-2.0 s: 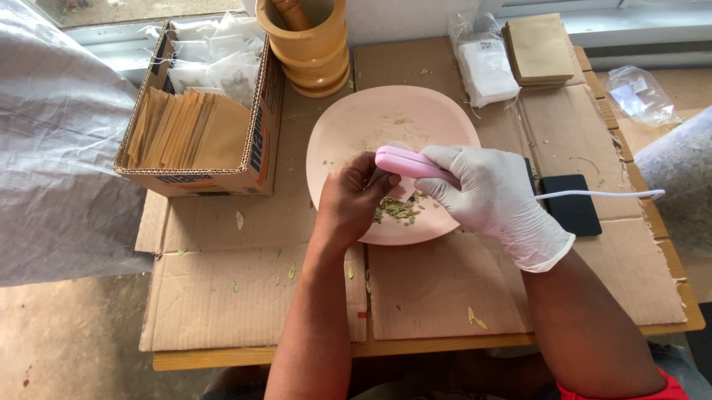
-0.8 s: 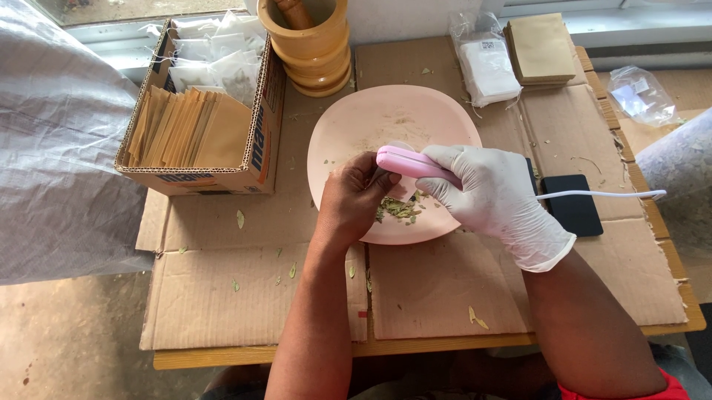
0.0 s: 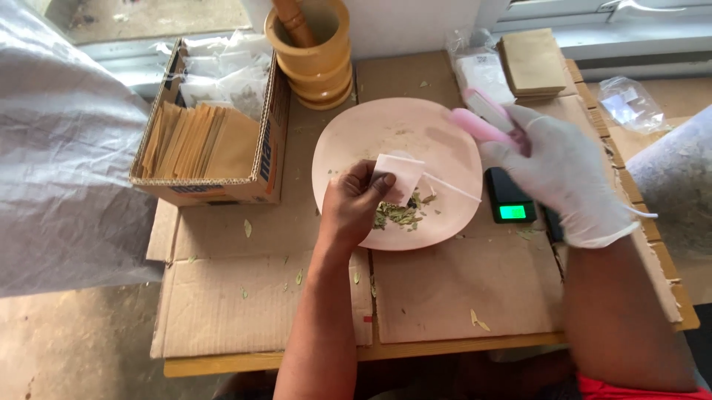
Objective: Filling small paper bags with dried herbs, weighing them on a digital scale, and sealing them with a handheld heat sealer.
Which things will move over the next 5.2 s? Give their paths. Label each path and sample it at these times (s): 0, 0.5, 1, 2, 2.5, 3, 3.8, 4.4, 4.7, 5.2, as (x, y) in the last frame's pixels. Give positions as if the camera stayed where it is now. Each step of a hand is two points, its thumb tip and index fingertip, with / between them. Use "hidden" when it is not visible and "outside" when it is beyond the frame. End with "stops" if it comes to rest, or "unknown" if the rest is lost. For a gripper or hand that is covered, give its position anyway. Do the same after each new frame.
pink handheld heat sealer: (507, 136) (572, 149) (576, 151) (588, 156) stops
white herb-filled tea bag: (397, 180) (399, 176) (390, 184) (359, 238) (362, 241) stops
brown paper pouch: (533, 59) (533, 59) (533, 59) (533, 59) (533, 59) (533, 59) (534, 56) (562, 29) (515, 78) (418, 171)
left hand: (391, 175)/(394, 171) (394, 173)/(396, 167) (386, 184)/(388, 174) (341, 237)/(330, 219) (336, 241)/(326, 224) (339, 239)/(331, 224) (340, 240)/(333, 226) (340, 241)/(333, 227) (333, 233)/(331, 218) (421, 178)/(405, 135)
right hand: (476, 144)/(496, 131) (550, 155)/(574, 161) (535, 154)/(521, 145) (369, 223)/(360, 208) (491, 118)/(486, 109) (540, 101)/(532, 76) (552, 85)/(540, 85) (607, 16)/(602, 9) (592, 61)/(579, 24) (450, 157)/(448, 139)

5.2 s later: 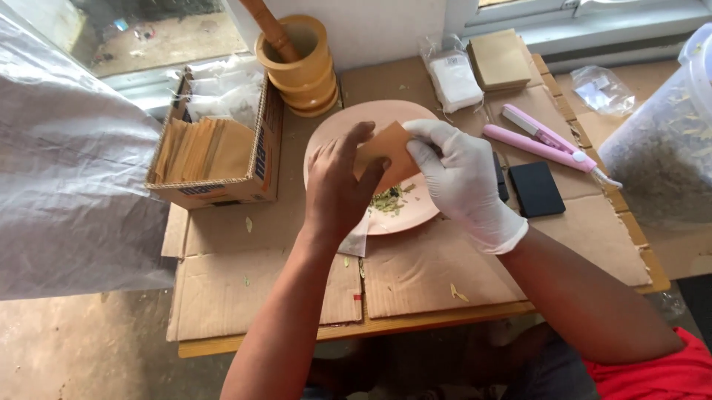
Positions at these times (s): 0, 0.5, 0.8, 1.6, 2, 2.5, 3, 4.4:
brown paper pouch: (384, 157) (367, 163) (354, 148) (355, 156) (355, 155) (352, 153) (351, 152) (355, 146)
left hand: (387, 162)/(370, 126) (363, 168)/(351, 154) (353, 155)/(339, 140) (355, 152)/(348, 128) (356, 152)/(349, 128) (362, 151)/(354, 134) (359, 148)/(351, 141) (354, 149)/(349, 148)
right hand: (408, 142)/(403, 125) (386, 154)/(382, 141) (373, 136)/(369, 131) (372, 159)/(368, 149) (373, 162)/(370, 148) (367, 167)/(367, 150) (361, 169)/(361, 150) (363, 158)/(363, 143)

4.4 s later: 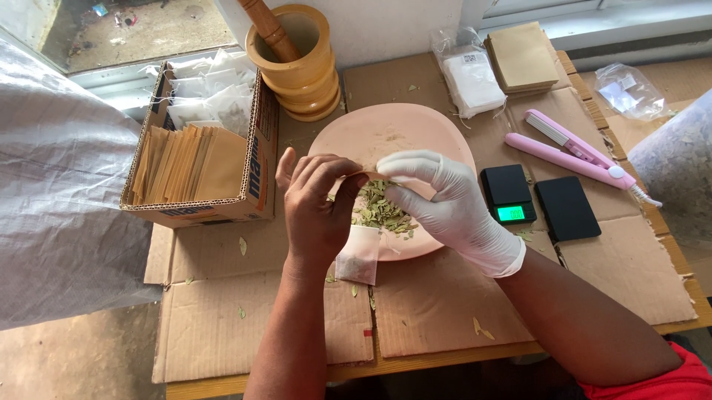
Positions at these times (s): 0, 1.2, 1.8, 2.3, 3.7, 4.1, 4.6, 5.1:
brown paper pouch: (370, 174) (385, 162) (390, 161) (392, 159) (398, 150) stops
left hand: (367, 174)/(361, 173) (376, 180)/(382, 182) (400, 195)/(383, 182) (392, 188)/(382, 183) stops
right hand: (378, 184)/(378, 167) (400, 167)/(393, 161) (394, 175)/(392, 162) (393, 173)/(390, 159) (390, 179)/(389, 159) (391, 183)/(390, 161) stops

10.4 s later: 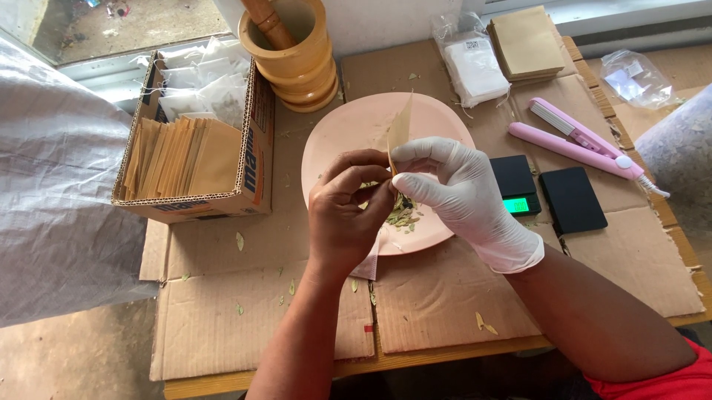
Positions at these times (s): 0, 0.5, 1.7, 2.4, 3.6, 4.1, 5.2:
brown paper pouch: (397, 136) (382, 142) (374, 185) (355, 168) (362, 173) (372, 179) (377, 181)
left hand: (396, 179)/(390, 175) (391, 179)/(387, 178) (376, 186)/(365, 166) (336, 168)/(308, 133) (374, 180)/(362, 128) (363, 196)/(374, 140) (371, 186)/(371, 136)
right hand: (393, 182)/(395, 157) (396, 170)/(392, 155) (395, 184)/(385, 167) (403, 173)/(403, 161) (400, 183)/(385, 154) (401, 180)/(380, 160) (396, 190)/(382, 163)

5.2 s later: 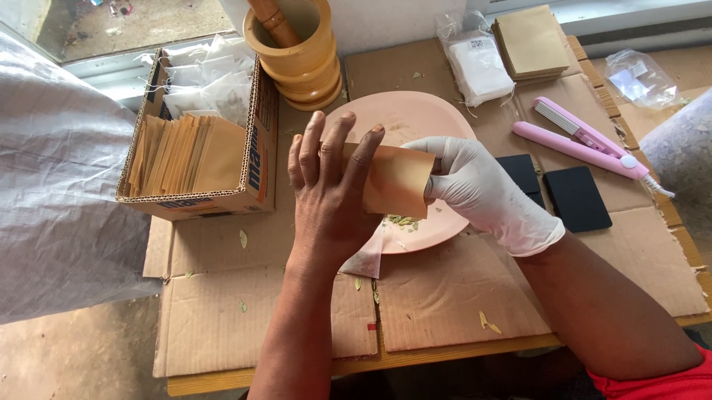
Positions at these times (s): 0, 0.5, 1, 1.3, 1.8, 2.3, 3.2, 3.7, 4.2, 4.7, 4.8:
brown paper pouch: (384, 179) (378, 185) (383, 172) (387, 166) (371, 186) (364, 183) (325, 173) (321, 174) (332, 178) (344, 182) (343, 184)
left hand: (377, 184)/(378, 134) (377, 186)/(368, 134) (352, 165)/(358, 171) (347, 164)/(349, 161) (371, 180)/(325, 119) (371, 184)/(318, 131) (318, 168)/(277, 129) (312, 168)/(280, 132) (317, 169)/(290, 130) (334, 176)/(304, 128) (326, 175)/(305, 129)
right hand: (403, 188)/(388, 161) (418, 165)/(386, 177) (406, 172)/(398, 171) (426, 167)/(410, 162) (412, 178)/(396, 178) (408, 176)/(394, 175) (389, 205)/(383, 192) (382, 209)/(374, 186) (371, 218)/(359, 198) (365, 218)/(365, 212) (366, 220)/(365, 214)

